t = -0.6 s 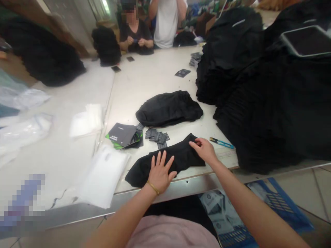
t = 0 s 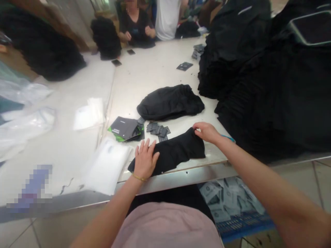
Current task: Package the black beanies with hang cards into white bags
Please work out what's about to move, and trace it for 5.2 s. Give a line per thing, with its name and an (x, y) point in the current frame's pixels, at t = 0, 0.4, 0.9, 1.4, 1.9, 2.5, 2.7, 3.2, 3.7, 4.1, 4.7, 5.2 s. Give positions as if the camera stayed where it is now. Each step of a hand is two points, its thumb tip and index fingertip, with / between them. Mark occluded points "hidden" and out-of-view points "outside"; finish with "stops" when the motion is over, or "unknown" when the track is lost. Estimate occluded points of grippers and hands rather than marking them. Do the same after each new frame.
black beanie: (170, 153) (171, 153) (173, 152) (172, 151) (170, 150) (169, 149) (174, 135) (176, 171) (173, 170) (170, 171) (163, 161) (167, 162)
left hand: (160, 154)/(158, 143) (148, 155)/(144, 146) (144, 155)/(143, 156) (144, 156)/(146, 153) (135, 153)/(138, 150) (119, 131)/(121, 130) (114, 146)/(118, 142) (138, 198)/(146, 188) (141, 176)/(145, 171) (155, 170)/(154, 154) (141, 193)/(146, 188) (133, 163)/(134, 165)
right hand: (196, 131)/(192, 132) (199, 129)/(200, 123) (198, 134)/(197, 131) (196, 142)/(190, 137) (202, 139)/(208, 138) (218, 123)/(219, 119) (234, 127)/(237, 118) (221, 196)/(212, 189) (203, 163)/(199, 155) (196, 153)/(197, 148) (206, 181)/(200, 173) (199, 144)/(199, 139)

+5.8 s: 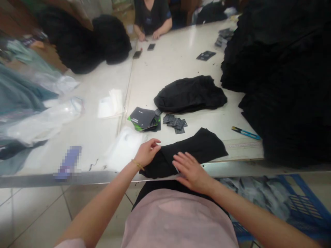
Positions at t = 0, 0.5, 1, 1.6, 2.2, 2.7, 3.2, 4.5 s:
black beanie: (185, 153) (196, 150) (197, 149) (194, 156) (178, 161) (187, 156) (181, 151) (194, 156)
black and green hang card: hidden hidden hidden hidden (141, 116) (140, 113) (149, 119) (193, 148)
left hand: (161, 147)/(161, 144) (179, 150)/(180, 154) (184, 144)/(189, 144) (185, 150)/(174, 144) (177, 154)/(166, 135) (138, 113)/(133, 108) (144, 118)/(143, 119) (168, 128)/(170, 126)
right hand: (179, 173)/(173, 161) (201, 157)/(198, 154) (200, 168)/(199, 159) (199, 160)/(197, 157) (185, 156)/(178, 152) (188, 151)/(185, 150) (184, 144)/(182, 143) (197, 147)/(196, 144)

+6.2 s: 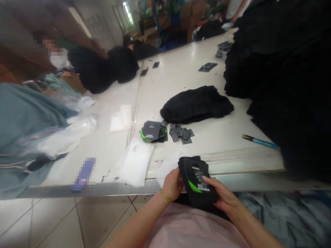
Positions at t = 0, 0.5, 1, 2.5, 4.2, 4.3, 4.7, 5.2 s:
black beanie: (198, 183) (201, 190) (206, 188) hidden hidden hidden hidden hidden
black and green hang card: (197, 178) (196, 185) (200, 184) hidden hidden hidden hidden hidden
white plastic bag: (170, 170) (183, 154) (185, 155) (183, 157) (307, 234) hidden hidden hidden
left hand: (182, 182)/(188, 177) (179, 174)/(192, 159) (186, 176)/(205, 168) (200, 179)/(201, 165) (195, 150)/(192, 140) (192, 146)/(191, 137) (178, 119)/(179, 118) (172, 92)/(173, 94)
right hand: (201, 177)/(197, 176) (201, 180)/(195, 177) (200, 175)/(198, 171) (197, 163)/(197, 165) unknown

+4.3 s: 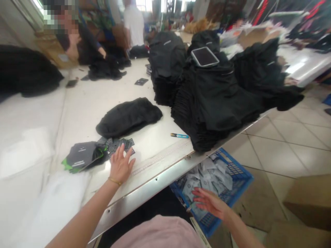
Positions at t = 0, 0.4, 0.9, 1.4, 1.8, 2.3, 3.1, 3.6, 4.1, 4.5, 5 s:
black beanie: hidden (129, 113) (128, 112) (155, 179) (140, 187) (151, 173) (163, 172) (150, 180) (129, 190) (121, 192) (133, 183)
left hand: (133, 157)/(132, 148) (116, 134)/(118, 132) (96, 108)/(100, 109) (115, 199)/(121, 200) (108, 191)/(112, 189) (136, 169)/(141, 167) (146, 183)/(152, 167) (141, 170)/(139, 174) (124, 185)/(123, 179) (106, 177)/(103, 165) (70, 154)/(57, 148)
right hand: (199, 190)/(196, 190) (155, 128)/(154, 126) (153, 108)/(153, 107) (182, 155)/(183, 152) (156, 155)/(154, 146) (140, 210)/(127, 205) (169, 191)/(174, 176) (157, 174)/(154, 174) (140, 188)/(139, 187) (125, 183)/(127, 180) (131, 176)/(131, 178)

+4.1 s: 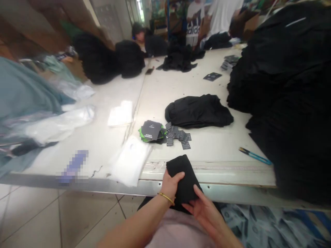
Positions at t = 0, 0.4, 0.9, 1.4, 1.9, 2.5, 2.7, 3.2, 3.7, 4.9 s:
black beanie: (183, 179) (179, 177) (187, 175) (185, 173) (192, 177) (186, 175) (190, 180) (189, 180) (190, 181) (182, 206)
black and green hang card: (151, 130) (151, 130) (147, 128) (183, 167) (189, 167) (185, 169) (188, 171) (187, 171) (187, 172) (179, 198)
small gray tag: hidden hidden hidden (169, 141) (171, 143) (188, 171) (191, 176) (190, 176) (191, 177) (185, 200)
white plastic bag: (130, 161) (130, 161) (130, 161) (130, 161) (130, 161) (130, 161) (130, 161) (129, 156) (132, 156) (172, 166)
left hand: (184, 173)/(179, 166) (173, 159)/(167, 146) (145, 126)/(139, 119) (176, 156)/(174, 152) (170, 146)/(171, 140) (184, 179)/(186, 165) (151, 159)/(150, 153) (144, 153)/(144, 152) (142, 158)/(144, 153) (181, 170)/(180, 166)
right hand: (195, 184)/(191, 182) (184, 172)/(180, 169) (187, 168)/(183, 169) (190, 165)/(186, 162) (196, 168)/(192, 167) (189, 172)/(187, 166) (190, 173)/(189, 170) (190, 174)/(189, 170) (191, 174)/(189, 171) (188, 196)/(179, 190)

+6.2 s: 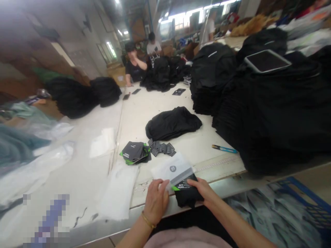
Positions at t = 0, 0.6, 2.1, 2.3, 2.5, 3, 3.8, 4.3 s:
black beanie: hidden hidden hidden hidden (175, 121) (170, 121) (181, 186) (179, 184)
white plastic bag: (172, 171) (175, 198) (317, 220) (317, 220) hidden hidden hidden hidden
left hand: (164, 192)/(173, 183) (179, 198)/(180, 182) (184, 179)/(184, 173) (176, 166)/(175, 161) (162, 138)/(164, 131) (154, 130)/(155, 130) (149, 181)/(150, 190) (141, 199)/(140, 203)
right hand: (185, 182)/(183, 181) (181, 187)/(174, 190) (303, 230)/(290, 233) (273, 211)/(260, 213) (211, 163)/(208, 165) (188, 115)/(185, 114) (202, 157)/(204, 151) (195, 172)/(191, 162)

